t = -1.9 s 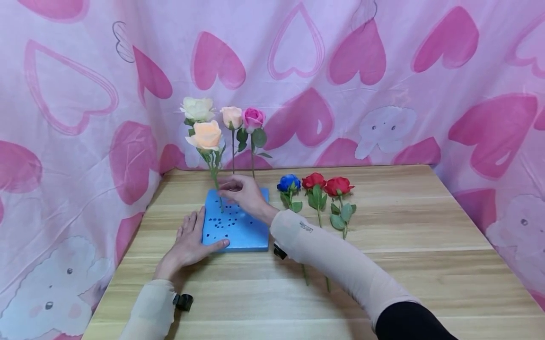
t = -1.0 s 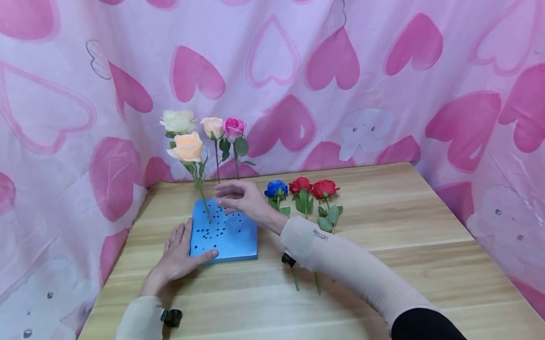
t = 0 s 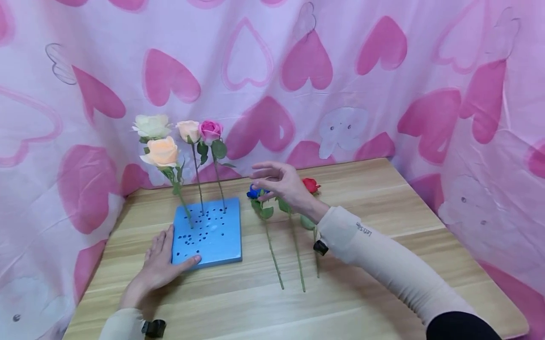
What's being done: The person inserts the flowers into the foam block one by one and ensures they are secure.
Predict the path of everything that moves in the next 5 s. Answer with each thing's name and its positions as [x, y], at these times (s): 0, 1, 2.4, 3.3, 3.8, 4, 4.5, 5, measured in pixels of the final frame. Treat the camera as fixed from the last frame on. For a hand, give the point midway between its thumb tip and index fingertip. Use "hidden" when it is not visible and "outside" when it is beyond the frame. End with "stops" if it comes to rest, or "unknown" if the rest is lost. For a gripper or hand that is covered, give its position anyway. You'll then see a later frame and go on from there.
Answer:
right hand: [253, 175] [307, 166] [317, 212] [315, 228] [314, 232] [315, 232] [319, 227] [316, 216]

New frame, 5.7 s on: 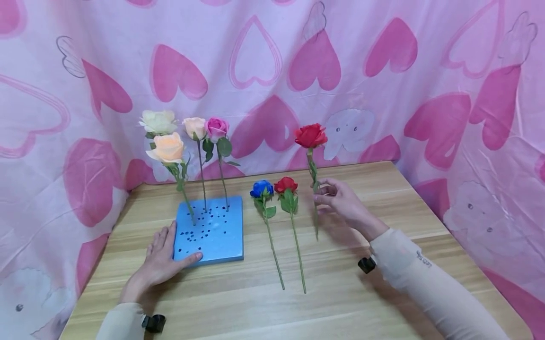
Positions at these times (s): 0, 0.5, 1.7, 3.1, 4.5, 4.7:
red rose with shorter stem: [313, 172] [302, 158] [254, 157] [203, 168] [201, 174] [200, 174]
right hand: [313, 194] [304, 186] [253, 183] [204, 190] [201, 195] [202, 196]

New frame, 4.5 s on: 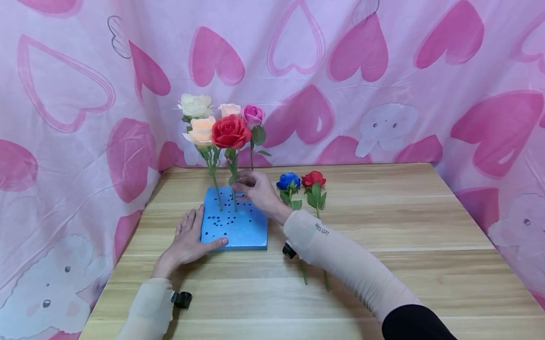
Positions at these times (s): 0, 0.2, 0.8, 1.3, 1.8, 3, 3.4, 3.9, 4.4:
red rose with shorter stem: [232, 162] [231, 163] [239, 164] [250, 166] [236, 166] [236, 161] stops
right hand: [231, 183] [231, 184] [234, 179] [241, 180] [239, 184] [247, 185] [270, 181] [304, 173] [322, 179]

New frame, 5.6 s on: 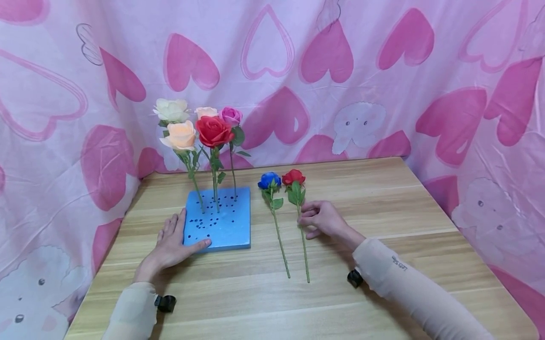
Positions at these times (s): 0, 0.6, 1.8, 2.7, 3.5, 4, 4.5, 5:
red rose with longer stem: [300, 212] [299, 211] [301, 193] [285, 159] [247, 148] [236, 148] [230, 149] [228, 152]
right hand: [301, 217] [299, 221] [303, 207] [284, 176] [247, 165] [235, 165] [228, 164] [226, 168]

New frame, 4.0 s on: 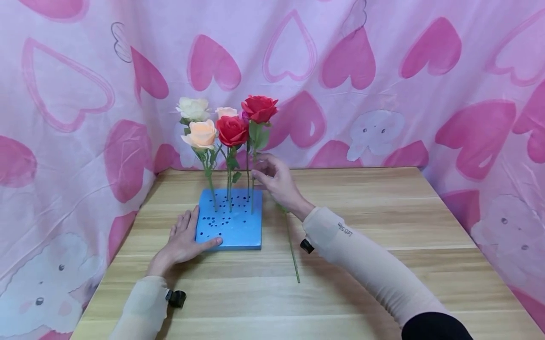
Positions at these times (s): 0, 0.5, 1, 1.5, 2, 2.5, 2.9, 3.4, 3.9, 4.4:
right hand: [252, 166] [245, 165] [242, 168] [244, 168] [248, 176] [254, 176] [263, 174] [282, 173] [301, 173] [294, 193]

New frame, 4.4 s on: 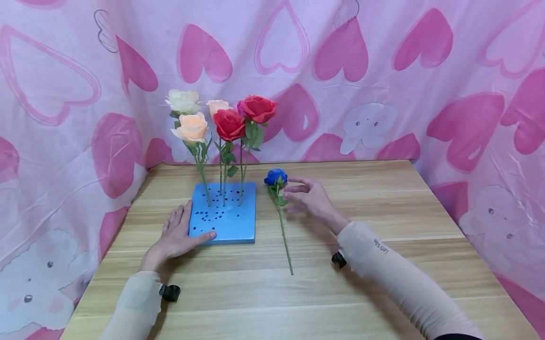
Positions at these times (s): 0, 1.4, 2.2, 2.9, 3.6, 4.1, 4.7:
blue rose: [279, 209] [280, 209] [284, 199] [290, 173] [295, 150] [268, 147] [220, 153]
right hand: [287, 187] [279, 217] [283, 208] [288, 182] [289, 166] [264, 166] [219, 175]

